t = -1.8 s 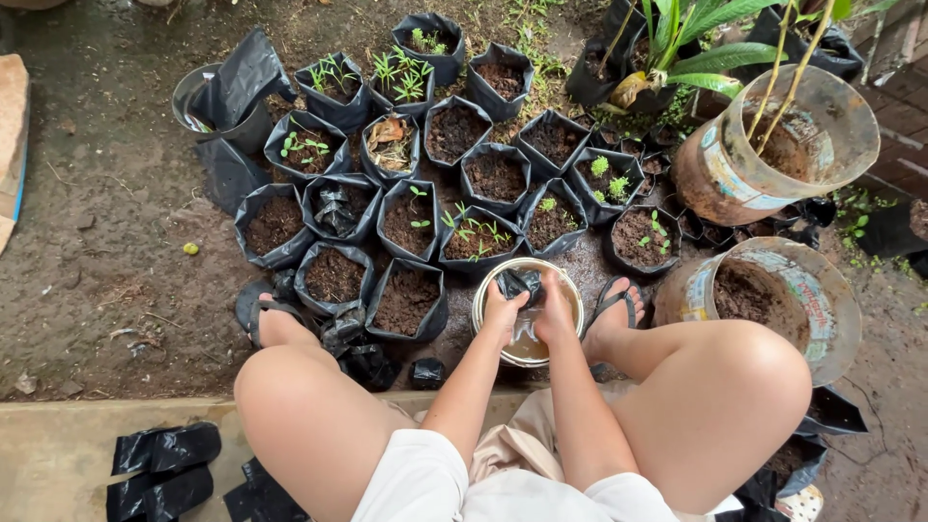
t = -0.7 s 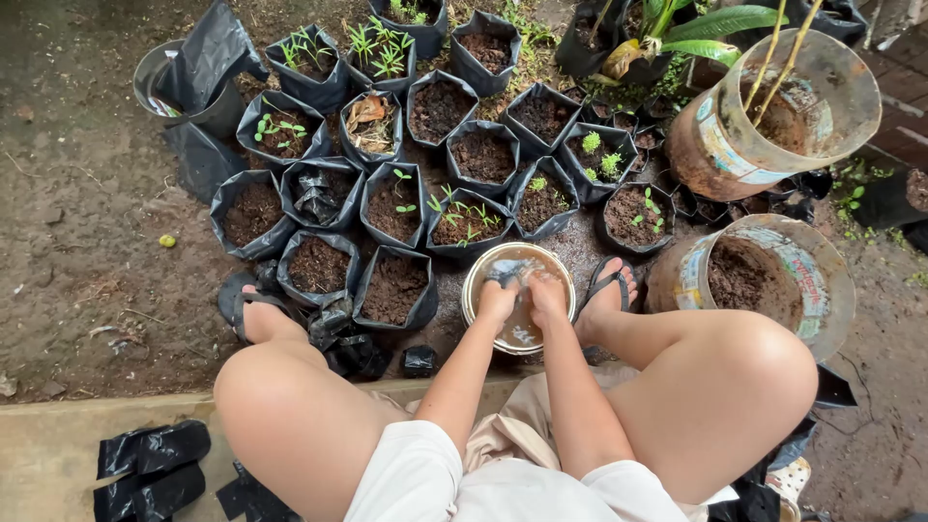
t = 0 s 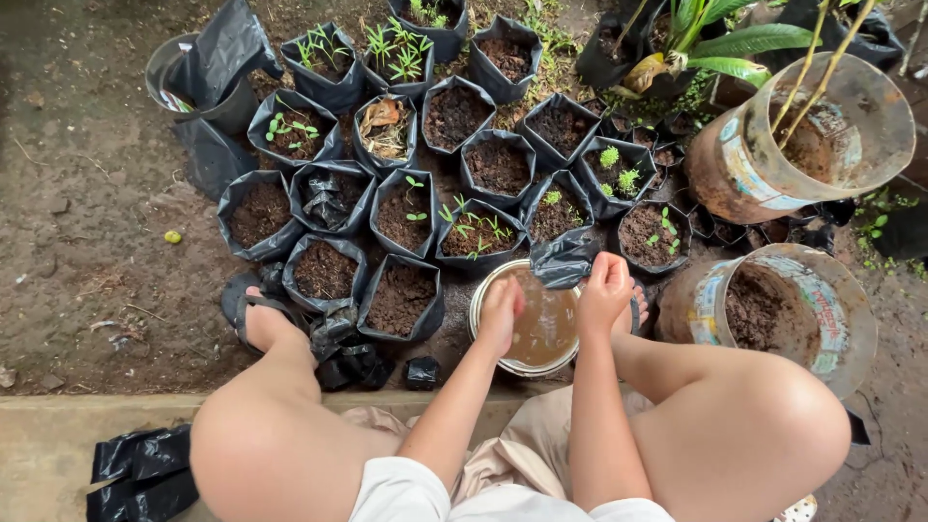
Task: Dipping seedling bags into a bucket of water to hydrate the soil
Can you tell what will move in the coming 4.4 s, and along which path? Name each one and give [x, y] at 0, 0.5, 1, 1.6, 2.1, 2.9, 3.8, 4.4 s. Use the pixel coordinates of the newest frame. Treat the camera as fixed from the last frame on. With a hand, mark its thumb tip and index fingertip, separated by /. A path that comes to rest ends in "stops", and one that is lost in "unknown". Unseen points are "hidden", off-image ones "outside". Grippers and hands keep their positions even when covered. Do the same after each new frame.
small black plastic seedling bag: [563, 261] [542, 250] [529, 231] [494, 217] [493, 212] [492, 215] [510, 200] [541, 218]
left hand: [512, 278]/[519, 277] [526, 253]/[524, 234] [502, 212]/[490, 211] [465, 186]/[468, 186] [467, 176]/[467, 175] [476, 189]/[472, 155] [515, 200]/[508, 190] [548, 223]/[542, 215]
right hand: [602, 256]/[595, 264] [542, 235]/[539, 238] [539, 225]/[533, 223] [514, 217]/[509, 217] [519, 217]/[513, 216] [525, 217]/[521, 214] [542, 206]/[536, 211] [579, 219]/[572, 226]

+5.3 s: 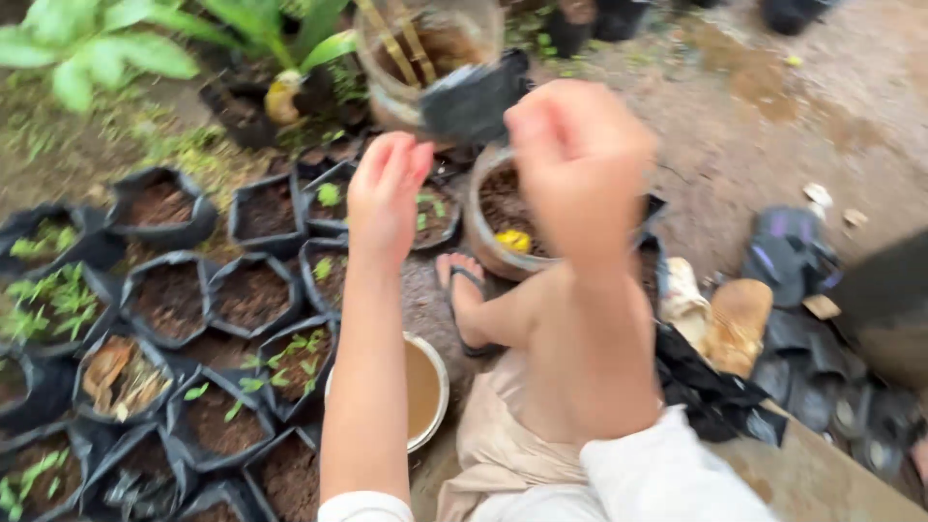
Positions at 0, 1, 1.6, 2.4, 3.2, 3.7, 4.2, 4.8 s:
small black plastic seedling bag: [473, 101] [837, 474] [729, 443] [741, 443] [741, 443] [741, 443] [726, 435] [739, 444]
small black plastic seedling bag: hidden [784, 433] [784, 433] [742, 393] [753, 414] [748, 405] [769, 410] [769, 410]
left hand: [405, 147]/[409, 134] [638, 309]/[633, 299] [623, 297]/[608, 278] [616, 293]/[596, 272] [615, 298]/[596, 276] stops
right hand: [520, 106]/[524, 122] [883, 492]/[867, 488] [744, 452]/[745, 451] [754, 374]/[749, 370] [762, 415]/[775, 415] [768, 408]/[769, 400] [721, 420]/[716, 412] [726, 416]/[733, 401]

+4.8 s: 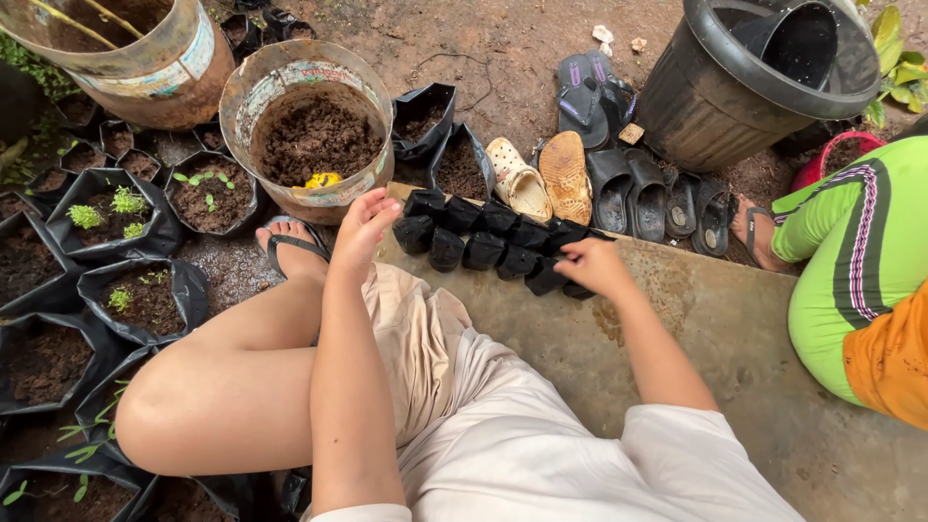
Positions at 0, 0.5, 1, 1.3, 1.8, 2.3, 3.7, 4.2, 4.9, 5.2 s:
left hand: [401, 207]/[384, 191] [403, 207]/[385, 190] [403, 208]/[384, 190] [403, 207]/[385, 192] [410, 248]/[404, 229] [402, 245]/[404, 243] [262, 256]/[248, 221] outside outside outside
right hand: [561, 267]/[564, 252] [598, 276]/[598, 273] [592, 290]/[589, 267] [595, 284]/[590, 272] [501, 251]/[497, 246] [461, 252]/[460, 250] [364, 287]/[361, 280] [335, 250]/[339, 243] [298, 155]/[285, 147] outside

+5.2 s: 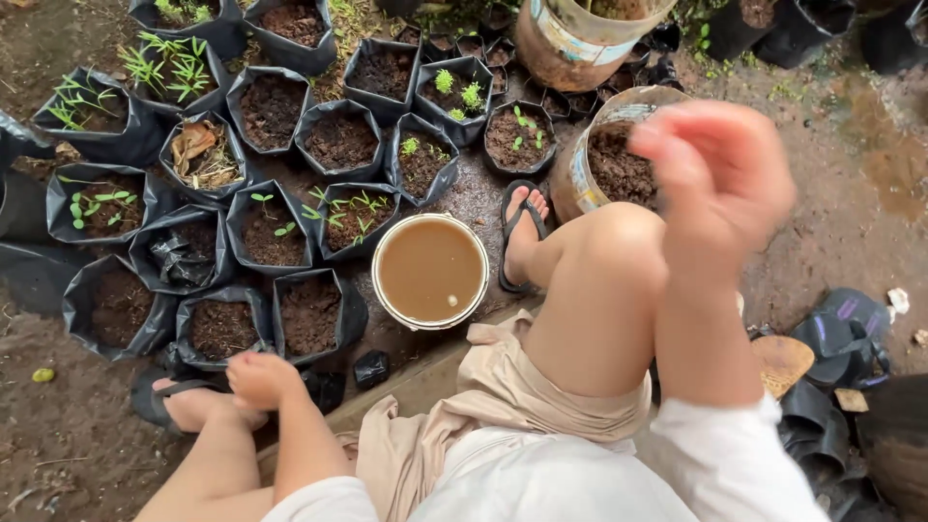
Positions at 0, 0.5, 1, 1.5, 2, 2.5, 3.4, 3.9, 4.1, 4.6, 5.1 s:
small black plastic seedling bag: [371, 368] [377, 356] [386, 339] [460, 133] [435, 204] [438, 260] [434, 244] [432, 254] [426, 249] [425, 241] [433, 243]
left hand: [248, 356]/[250, 352] [383, 375]/[385, 359] [390, 339]/[390, 341] [427, 126]/[439, 102] [418, 206]/[422, 204] [428, 252]/[424, 256] [421, 246]/[415, 240] [417, 255]/[421, 249] [414, 257]/[415, 250] [417, 255]/[411, 243] [435, 254]/[429, 242]
right hand: [662, 134]/[673, 121] [462, 101]/[456, 103] [510, 75]/[506, 77] [471, 106]/[477, 125] [442, 197]/[440, 195] [428, 240]/[435, 248] [418, 248]/[425, 236] [419, 223]/[429, 231] [426, 228]/[429, 236] [421, 252]/[423, 236] [422, 229]/[430, 230]

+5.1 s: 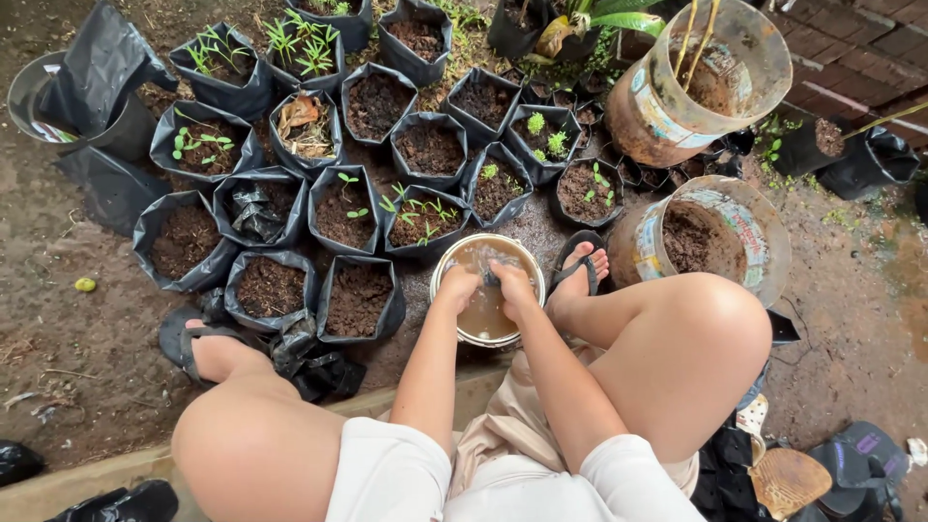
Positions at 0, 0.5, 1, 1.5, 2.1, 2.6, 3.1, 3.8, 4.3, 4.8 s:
left hand: [488, 284]/[482, 271] [492, 248]/[484, 259] [496, 253]/[473, 257] [481, 248]/[478, 272] [476, 247]/[478, 268] [481, 265]/[482, 260] [481, 261]/[473, 282] [489, 275]/[481, 289] [507, 283]/[480, 265] [475, 271]/[471, 269]
right hand: [484, 257]/[488, 260] [494, 254]/[497, 269] [487, 272]/[488, 273] [493, 254]/[493, 263] [488, 264]/[492, 257] [504, 250]/[501, 244] [499, 251]/[492, 268] [499, 256]/[496, 258] [491, 261]/[494, 263] [483, 285]/[489, 264]

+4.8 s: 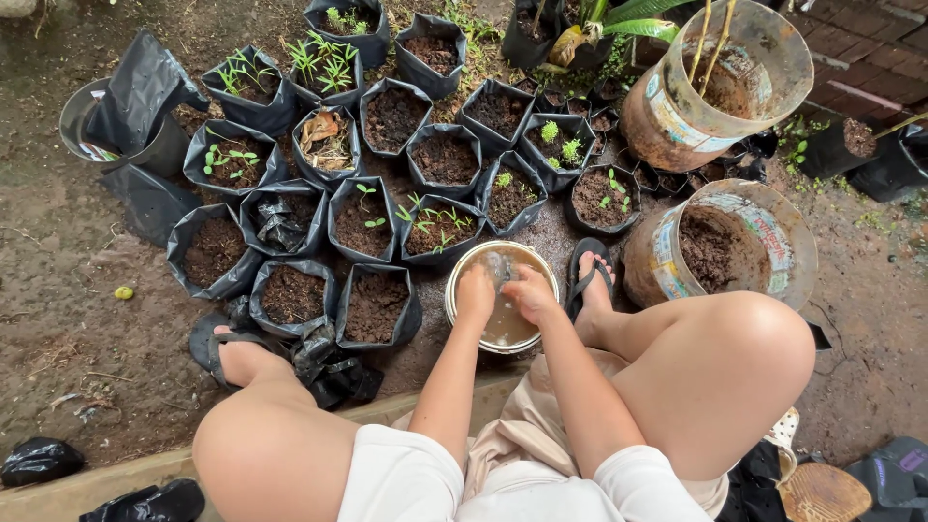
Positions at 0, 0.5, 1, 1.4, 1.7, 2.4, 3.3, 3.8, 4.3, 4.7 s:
right hand: [498, 289]/[503, 268] [512, 258]/[507, 263] [516, 272]/[514, 260] [518, 260]/[513, 268] [500, 264]/[506, 263] [508, 278]/[505, 263] [507, 265]/[506, 267] [507, 262]/[508, 265] [495, 272]/[502, 266] [517, 256]/[510, 257]

